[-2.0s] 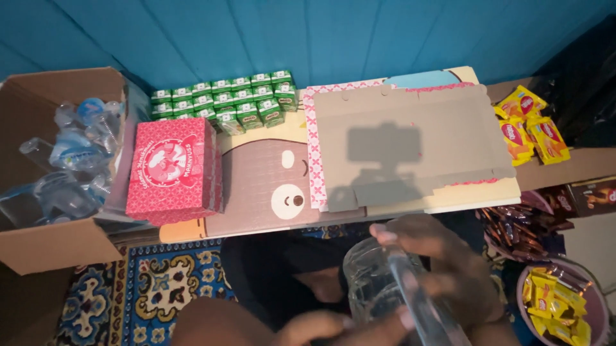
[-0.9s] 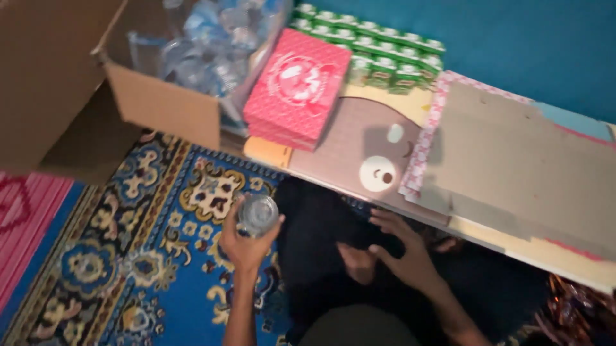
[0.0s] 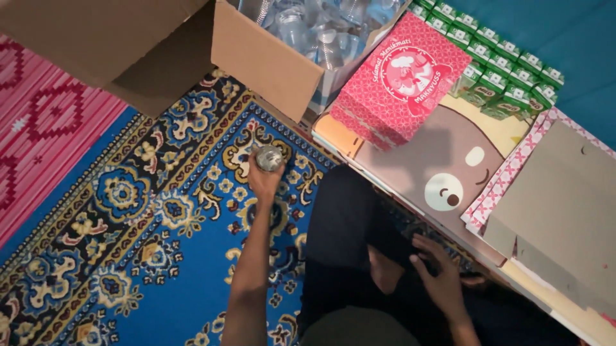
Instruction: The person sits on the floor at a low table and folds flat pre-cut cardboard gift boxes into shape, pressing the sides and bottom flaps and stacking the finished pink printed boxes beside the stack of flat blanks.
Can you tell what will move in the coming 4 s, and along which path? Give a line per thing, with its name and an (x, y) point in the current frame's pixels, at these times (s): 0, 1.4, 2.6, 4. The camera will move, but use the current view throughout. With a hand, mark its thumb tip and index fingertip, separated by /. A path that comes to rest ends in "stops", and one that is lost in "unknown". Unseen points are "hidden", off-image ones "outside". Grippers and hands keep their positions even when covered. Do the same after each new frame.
clear drinking glass: (269, 159) (294, 174) stops
flat cardboard box blank: (568, 221) (568, 221) (587, 245) (587, 244)
left hand: (283, 165)/(258, 151) (525, 282)/(543, 257) (517, 253)/(511, 252) (522, 262)/(549, 232)
right hand: (412, 260)/(414, 241) (558, 310)/(587, 296) (541, 291)/(541, 271) (553, 280)/(549, 268)

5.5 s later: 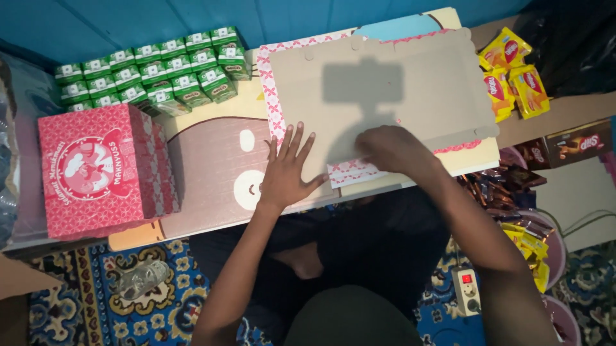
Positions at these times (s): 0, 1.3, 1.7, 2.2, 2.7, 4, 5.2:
left hand: (329, 178)/(315, 135) (329, 175)/(314, 134) (329, 176)/(314, 135) (330, 176)/(315, 134) (329, 176)/(314, 134) (328, 179)/(313, 135) (316, 201)/(315, 169)
right hand: (368, 159)/(359, 144) (391, 152)/(382, 142) (393, 148)/(382, 137) (370, 161)/(363, 154) (364, 159)/(359, 155) (337, 163)/(338, 158) (367, 155)/(355, 150)

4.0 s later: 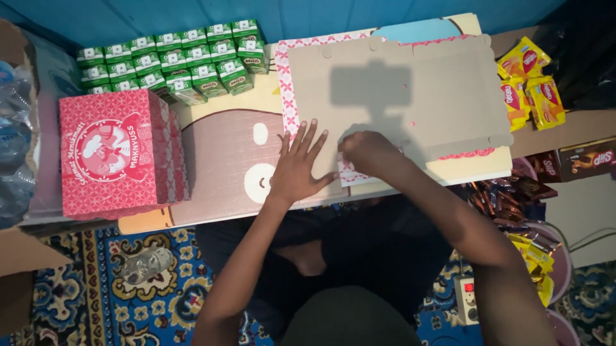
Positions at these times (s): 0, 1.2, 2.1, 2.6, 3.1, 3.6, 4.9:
left hand: (340, 176)/(328, 131) (327, 197)/(328, 165) (311, 151)/(319, 135) (314, 157)/(317, 137) (314, 156)/(315, 132) (325, 179)/(329, 165) (330, 167)/(332, 152)
right hand: (349, 161)/(350, 156) (380, 155)/(368, 150) (381, 171)/(366, 159) (377, 151)/(363, 144) (374, 147)/(366, 144) (392, 174)/(379, 159) (385, 155)/(380, 144)

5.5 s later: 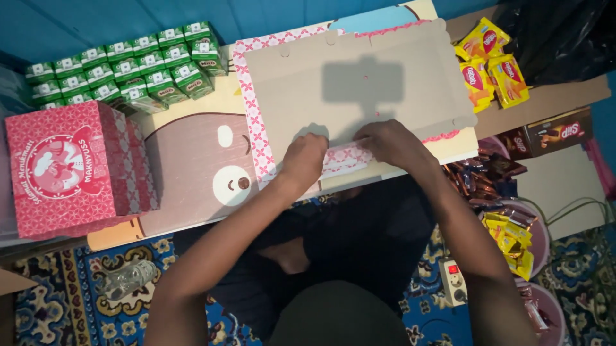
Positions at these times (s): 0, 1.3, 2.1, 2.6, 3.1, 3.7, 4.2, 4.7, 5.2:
flat cardboard box blank: (355, 93) (334, 117) stops
left hand: (315, 155)/(319, 153) (292, 189)/(286, 176) (345, 145)/(326, 94) stops
right hand: (364, 145)/(360, 139) (331, 179)/(326, 158) (354, 184)/(353, 167) (354, 177)/(352, 162) (356, 165)/(352, 161) (360, 159)/(356, 158) (358, 158)/(355, 155) (359, 161)/(358, 159) (357, 166)/(354, 162)

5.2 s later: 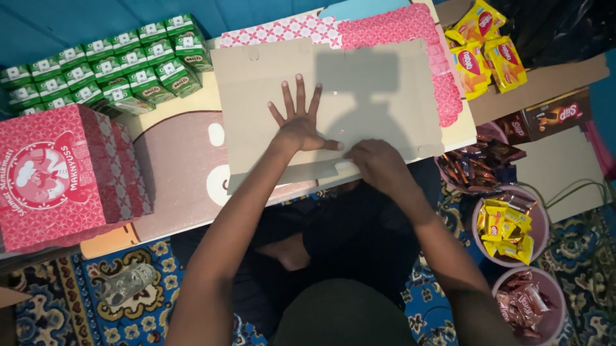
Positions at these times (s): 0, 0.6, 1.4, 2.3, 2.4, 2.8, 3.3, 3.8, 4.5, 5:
left hand: (339, 143)/(318, 86) (340, 144)/(318, 86) (339, 143)/(317, 86) (338, 144)/(318, 88) (337, 143)/(317, 88) (341, 145)/(318, 87) (341, 144)/(318, 87) (341, 143)/(317, 85) (342, 143)/(319, 83) (377, 129)/(364, 72)
right hand: (351, 161)/(348, 156) (374, 165)/(373, 150) (356, 155)/(357, 153) (355, 157)/(357, 154) (356, 154)/(358, 151) (342, 161)/(341, 155) (341, 161)/(341, 153) (349, 159)/(349, 150) (370, 159)/(371, 133) (410, 161)/(414, 141)

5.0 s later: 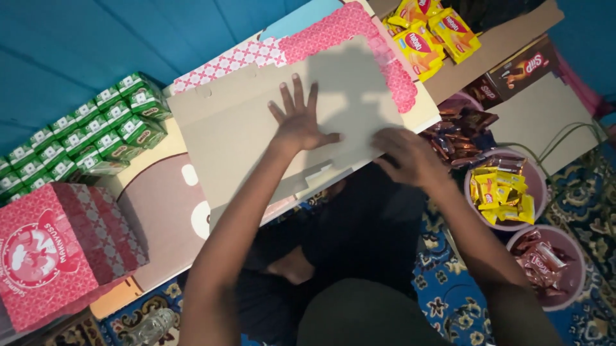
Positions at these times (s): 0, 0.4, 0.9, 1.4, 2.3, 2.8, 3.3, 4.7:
flat cardboard box blank: (287, 129) (287, 128) (286, 123) (295, 125) (228, 131) (218, 136) (213, 140) (211, 143)
left hand: (339, 136)/(314, 86) (342, 136)/(318, 88) (297, 156)/(270, 122) (207, 207)/(200, 195) (128, 287)/(99, 275) unknown
right hand: (375, 161)/(373, 140) (372, 153)/(368, 141) (400, 140)/(418, 114) (399, 120)/(404, 112) (330, 128)/(342, 110) (323, 146)/(324, 125) (332, 147)/(320, 133) (317, 153)/(314, 148)

